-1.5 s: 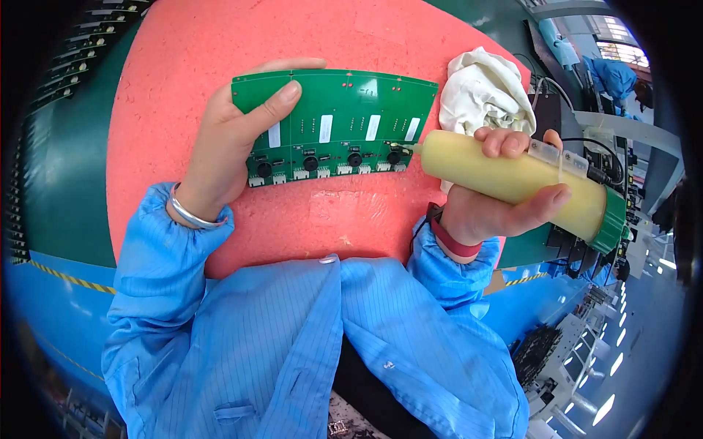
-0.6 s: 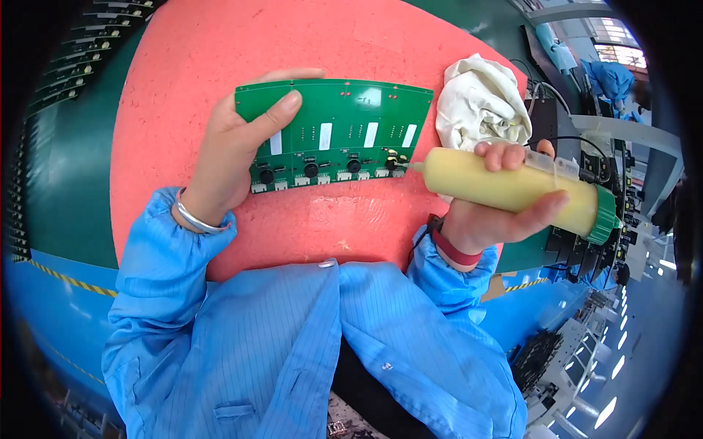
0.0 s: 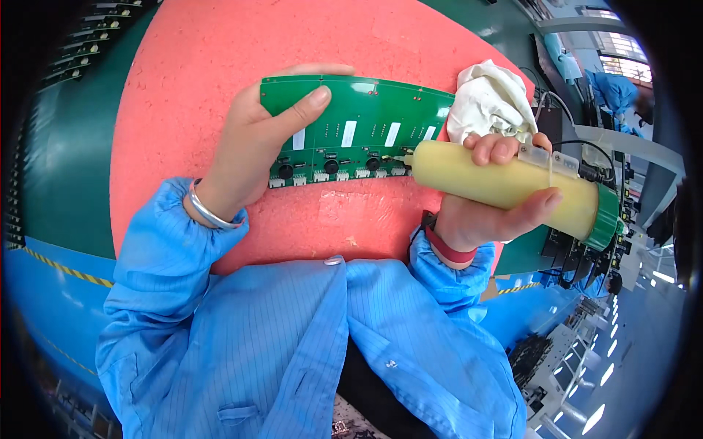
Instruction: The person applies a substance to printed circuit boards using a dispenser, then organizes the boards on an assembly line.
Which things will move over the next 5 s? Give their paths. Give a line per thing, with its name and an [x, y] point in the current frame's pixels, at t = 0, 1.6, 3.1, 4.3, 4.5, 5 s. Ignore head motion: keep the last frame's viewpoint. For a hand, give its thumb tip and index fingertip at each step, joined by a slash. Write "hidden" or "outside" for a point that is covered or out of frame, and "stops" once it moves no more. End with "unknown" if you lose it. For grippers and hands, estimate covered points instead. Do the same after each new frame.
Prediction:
yellow glue dispenser with green cap: [510, 187] [505, 186] [487, 170] [476, 180] [479, 182] [471, 181]
left hand: [331, 97]/[346, 76] [338, 103]/[352, 78] [342, 105]/[358, 85] [322, 74]/[362, 87] [318, 73]/[362, 86] [311, 71]/[368, 91]
right hand: [560, 211]/[540, 136] [563, 212]/[542, 135] [558, 192]/[528, 109] [542, 209]/[512, 121] [544, 212]/[517, 124] [548, 216]/[512, 119]

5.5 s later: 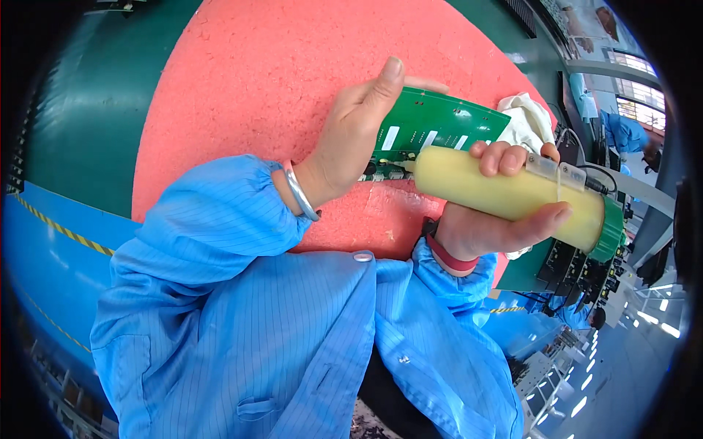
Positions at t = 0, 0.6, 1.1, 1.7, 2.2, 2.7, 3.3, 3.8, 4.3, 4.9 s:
yellow glue dispenser with green cap: [514, 194] [509, 188] [503, 192] [503, 206] [490, 207] [495, 225] [502, 215] [518, 218] [517, 217] [524, 218]
left hand: [394, 64]/[442, 97] [398, 69]/[444, 96] [397, 75]/[443, 96] [392, 60]/[439, 93] [388, 55]/[440, 95] [384, 55]/[438, 93] [386, 56]/[437, 91] [386, 55]/[436, 90] [381, 55]/[437, 93] [377, 55]/[433, 89]
right hand: [571, 226]/[554, 145] [572, 223]/[551, 133] [560, 223]/[540, 137] [558, 240]/[545, 152] [538, 245]/[526, 146] [536, 274]/[537, 172] [544, 255]/[539, 165] [559, 253]/[552, 172] [554, 256]/[551, 175] [557, 252]/[557, 177]

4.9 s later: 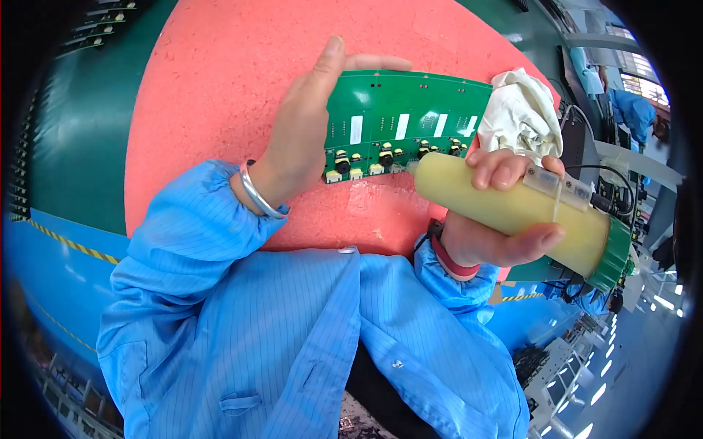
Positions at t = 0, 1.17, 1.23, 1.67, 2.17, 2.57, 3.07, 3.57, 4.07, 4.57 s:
yellow glue dispenser with green cap: [518, 210] [533, 210] [534, 210] [542, 206] [539, 206] [548, 209] [547, 210] [551, 209] [551, 209] [560, 225]
green circuit board: [404, 122] [413, 125] [413, 125] [409, 123] [412, 124] [412, 124] [414, 123] [416, 122] [418, 121] [435, 127]
left hand: [332, 46]/[404, 73] [334, 46]/[402, 71] [333, 46]/[402, 71] [325, 41]/[393, 65] [322, 40]/[391, 63] [320, 40]/[389, 63] [320, 40]/[388, 63] [319, 38]/[387, 62] [317, 38]/[382, 61] [322, 31]/[386, 59]
right hand: [559, 248]/[555, 159] [571, 236]/[565, 160] [571, 237]/[565, 160] [581, 234]/[572, 161] [576, 232]/[567, 159] [584, 233]/[576, 166] [581, 233]/[574, 169] [585, 226]/[576, 169] [584, 218]/[574, 166] [587, 240]/[585, 183]

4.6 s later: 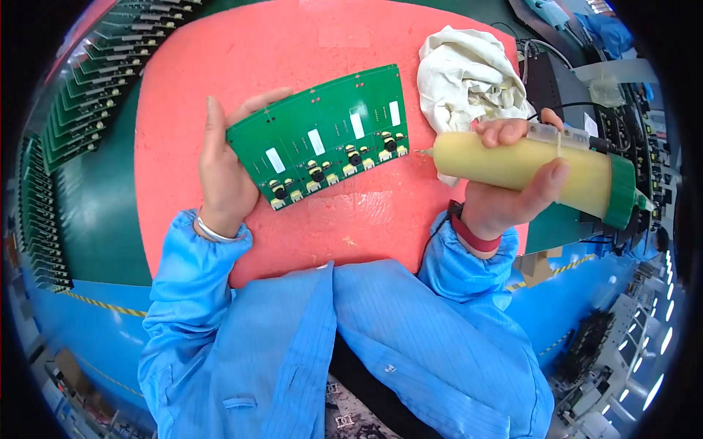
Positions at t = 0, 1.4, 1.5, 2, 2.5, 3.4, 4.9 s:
yellow glue dispenser with green cap: [529, 170] [531, 178] [530, 175] [529, 174] [522, 172] [527, 188] [490, 146]
green circuit board: [323, 132] outside outside outside outside outside hidden
green circuit board: hidden outside outside outside outside outside [292, 139]
left hand: [223, 98]/[287, 90] outside outside outside outside outside [257, 122]/[269, 97]
right hand: [568, 173]/[543, 108] [545, 202]/[530, 137] [544, 198]/[529, 137] [546, 197]/[529, 141] [536, 188]/[523, 130] [548, 210]/[535, 142] [545, 159]/[506, 83]

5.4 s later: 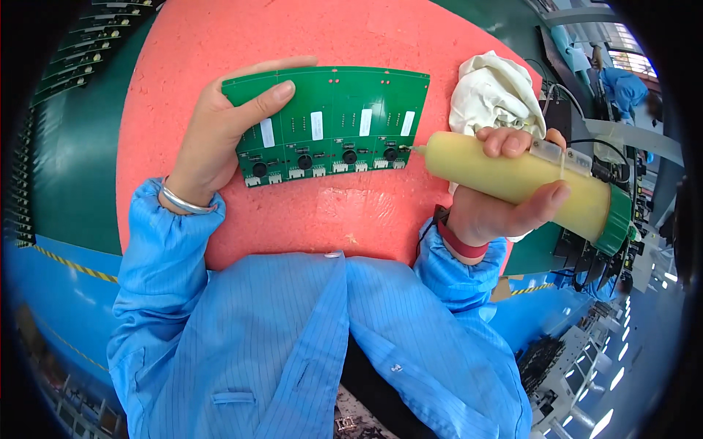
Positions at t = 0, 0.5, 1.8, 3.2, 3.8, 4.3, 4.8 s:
yellow glue dispenser with green cap: [524, 183] [531, 186] [521, 181] [502, 167] [499, 175] [492, 172] [483, 168]
green circuit board: [326, 121] [326, 125] [325, 124] [327, 127] [334, 129] stops
left hand: [294, 90]/[308, 65] [297, 94]/[310, 68] [297, 93]/[310, 67] [309, 102]/[321, 75] unknown
right hand: [569, 206]/[552, 131] [581, 215]/[566, 136] [570, 203]/[548, 128] [570, 188]/[535, 103] [561, 201]/[529, 113] unknown

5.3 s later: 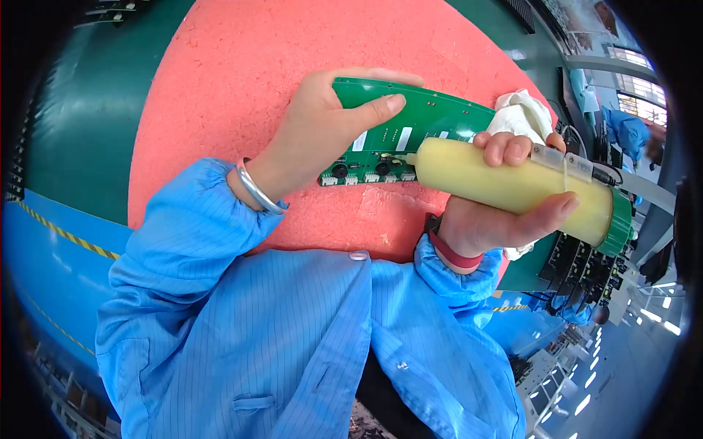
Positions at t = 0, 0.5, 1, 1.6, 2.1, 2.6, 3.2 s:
yellow glue dispenser with green cap: [518, 189] [518, 193] [516, 198] [510, 189] [502, 181] [495, 188] [498, 200]
left hand: [405, 109]/[415, 89] [400, 107]/[411, 87] [409, 109]/[417, 88] [366, 53]/[424, 91] [370, 55]/[428, 92] [374, 56]/[427, 92] [380, 64]/[426, 90]

